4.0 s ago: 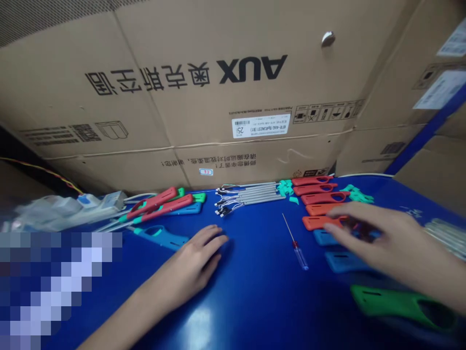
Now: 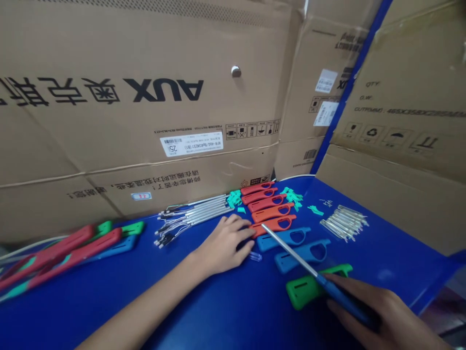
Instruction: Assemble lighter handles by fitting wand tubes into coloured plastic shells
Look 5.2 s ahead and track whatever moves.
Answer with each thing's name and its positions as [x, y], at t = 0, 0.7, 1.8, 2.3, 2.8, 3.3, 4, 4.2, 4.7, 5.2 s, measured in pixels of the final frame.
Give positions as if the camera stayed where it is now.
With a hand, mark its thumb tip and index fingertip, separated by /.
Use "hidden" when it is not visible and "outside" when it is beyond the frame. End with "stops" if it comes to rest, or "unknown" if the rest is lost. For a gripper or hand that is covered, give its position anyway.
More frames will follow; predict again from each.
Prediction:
blue plastic shell half: [348, 302] [337, 296] [197, 346] outside outside outside outside outside outside outside
blue plastic shell half: [345, 305] [334, 300] outside outside outside outside outside outside [123, 312] [123, 312]
metal wand tube with wires: [288, 249] [275, 234] [178, 241] [178, 260] [175, 268] [175, 267] [177, 270] [187, 259] [203, 249] [208, 254]
green plastic trigger: hidden hidden hidden hidden hidden hidden [189, 342] [194, 342] [192, 321] outside
small screwdriver: [249, 255] [244, 264] [215, 269] stops
left hand: [252, 241]/[258, 233] [249, 234]/[256, 229] [196, 309]/[199, 320] [193, 316]/[199, 302] [191, 317]/[201, 302] [189, 316]/[199, 300] [182, 321]/[190, 314] [175, 309]/[188, 293] [160, 297]/[172, 284] [181, 319]/outside
right hand: [331, 306]/[318, 282] [310, 294]/[304, 288] [177, 333]/[190, 333] [171, 348]/[190, 346] outside/[201, 340] outside/[201, 343] outside/[196, 346] [196, 331]/[203, 330] [194, 311]/[197, 319] [181, 308]/[197, 297]

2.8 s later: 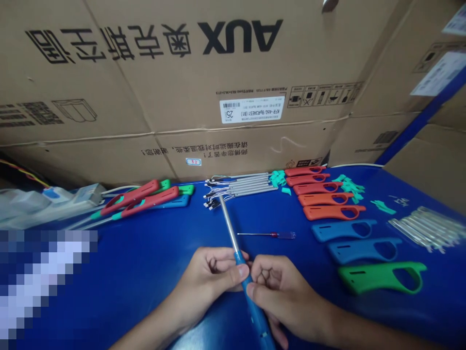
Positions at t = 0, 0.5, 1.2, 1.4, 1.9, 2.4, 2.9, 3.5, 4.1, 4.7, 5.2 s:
blue plastic shell half: [258, 313] [247, 306] [248, 322] [248, 316] [233, 310] [218, 334] [204, 340] [213, 317] [214, 294] [221, 288] [222, 297]
blue plastic shell half: [253, 315] [251, 311] [241, 318] [228, 315] [173, 248] stops
metal wand tube with wires: [229, 227] [229, 225] [231, 228] [239, 222] [254, 216] [263, 220] [264, 228] [269, 225] [269, 222] [263, 224] [254, 225]
green plastic trigger: hidden hidden [246, 289] [251, 291] [248, 274] [243, 295] [241, 286] [243, 278] [249, 269] [248, 259] [251, 258]
clear gas tank: hidden hidden hidden [261, 337] [246, 328] [228, 345] [214, 339] [221, 331] [227, 312] [233, 319] [248, 328]
left hand: [253, 271]/[254, 261] [249, 269]/[253, 259] [241, 271]/[246, 268] [233, 260]/[241, 250] [221, 246]/[229, 239] [239, 270]/[227, 296] [239, 257]/[225, 288] [232, 246]/[219, 278] [224, 239]/[213, 266] [244, 272]/[250, 272] [240, 270]/[250, 256]
right hand: [238, 293]/[255, 292] [237, 298]/[256, 294] [244, 296]/[253, 295] [252, 283]/[257, 284] [251, 267]/[251, 274] [245, 260]/[252, 256] [245, 258]/[250, 256] [246, 286]/[256, 248] [248, 269]/[257, 246] [250, 260]/[251, 253] [251, 262]/[250, 256]

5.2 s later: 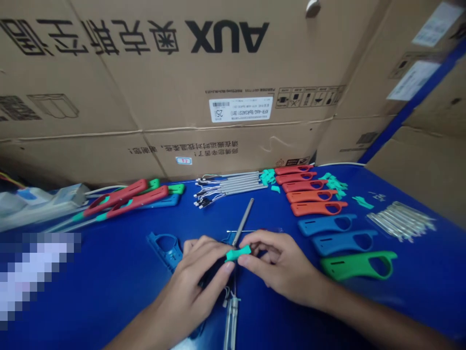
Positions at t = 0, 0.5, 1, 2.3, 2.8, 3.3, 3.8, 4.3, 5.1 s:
blue plastic shell half: [208, 286] [206, 291] [215, 238] stops
green plastic trigger: [238, 254] [306, 210] [343, 187] hidden hidden hidden hidden hidden hidden
clear gas tank: [231, 324] [231, 324] [231, 324] [231, 324] [231, 324] [231, 324] [226, 332] [220, 291] [222, 289]
left hand: [227, 265]/[237, 251] [223, 260]/[224, 257] [223, 259]/[224, 257] [222, 258]/[224, 259] [222, 258]/[224, 257] [219, 271]/[219, 266] [216, 282]/[212, 289] [226, 298]/[218, 303] [224, 295]/[218, 304]

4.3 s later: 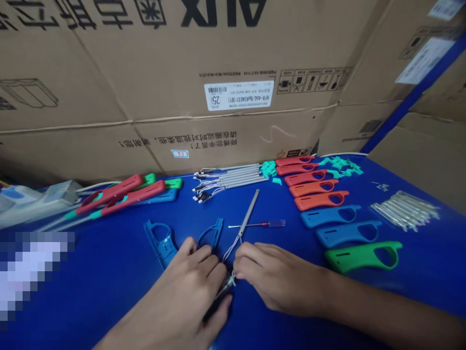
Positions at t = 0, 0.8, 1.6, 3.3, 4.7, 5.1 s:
clear gas tank: [224, 288] [226, 286] [214, 290] [413, 226] [404, 222] [402, 222]
left hand: [230, 293]/[222, 299] [228, 291]/[222, 300] [220, 289]/[215, 296] unknown
right hand: [249, 275]/[240, 279] [246, 278]/[244, 284] [244, 282]/[231, 264] [418, 231]/[414, 231] [414, 232]/[412, 230] [406, 230]/[408, 233]

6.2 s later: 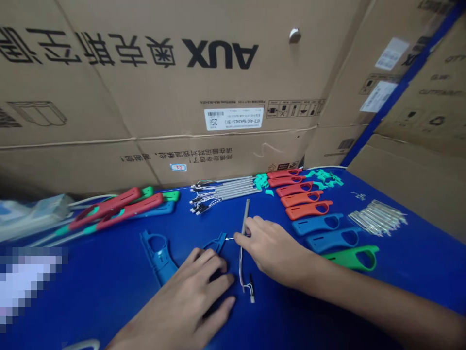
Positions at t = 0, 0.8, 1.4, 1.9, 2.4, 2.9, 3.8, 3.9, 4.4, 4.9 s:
blue plastic shell half: [216, 245] [216, 245] [216, 245] [199, 292] [221, 284] [221, 270] [216, 265] [215, 262] [216, 265] [216, 267]
blue plastic shell half: [161, 261] [161, 261] [161, 261] [172, 278] [205, 257] [208, 249] [215, 273] [214, 270] [215, 272] [215, 274]
metal wand tube with wires: [245, 220] [222, 200] [240, 197] stops
small screwdriver: [230, 238] [230, 238] [260, 236] [255, 261] stops
left hand: [230, 298]/[239, 290] [225, 283]/[223, 292] [224, 287]/[228, 283] [176, 243]/[173, 246] [196, 240]/[190, 240] [197, 255]/[203, 251] [207, 291]/[211, 266] [206, 281]/[207, 268] [209, 287]/[208, 272] [211, 285]/[208, 272]
right hand: [253, 244]/[239, 242] [228, 203]/[230, 202] [246, 215]/[247, 216] [241, 274]/[230, 272] [255, 259]/[243, 264] [254, 263]/[243, 251] [244, 242]/[255, 236] [245, 244]/[249, 232] [252, 235]/[245, 237] [252, 238]/[245, 239]

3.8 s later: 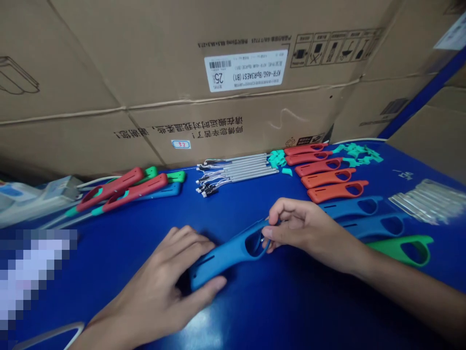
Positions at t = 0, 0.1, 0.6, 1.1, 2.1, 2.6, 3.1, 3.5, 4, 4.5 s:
blue plastic shell half: [227, 255] [225, 251] [225, 254] [225, 255] [225, 252] [225, 247] [227, 242] [228, 245] stops
blue plastic shell half: [226, 262] [224, 259] [225, 259] [226, 260] [226, 256] [228, 250] [230, 248] [230, 251] stops
left hand: [218, 281]/[221, 254] [216, 270]/[217, 255] [219, 276]/[218, 258] [222, 273]/[219, 258] [206, 269]/[212, 245] [205, 263]/[213, 245] [205, 258]/[213, 241] [205, 264]/[217, 242] [201, 259]/[218, 242] [205, 262]/[221, 240]
right hand: [261, 231]/[273, 223] [262, 234]/[266, 219] [268, 220]/[259, 222] [267, 223]/[259, 224] [271, 236]/[269, 237] [272, 232]/[268, 233] [270, 243]/[268, 242] [268, 244]/[268, 246] [269, 251]/[270, 246] [262, 248]/[263, 245]

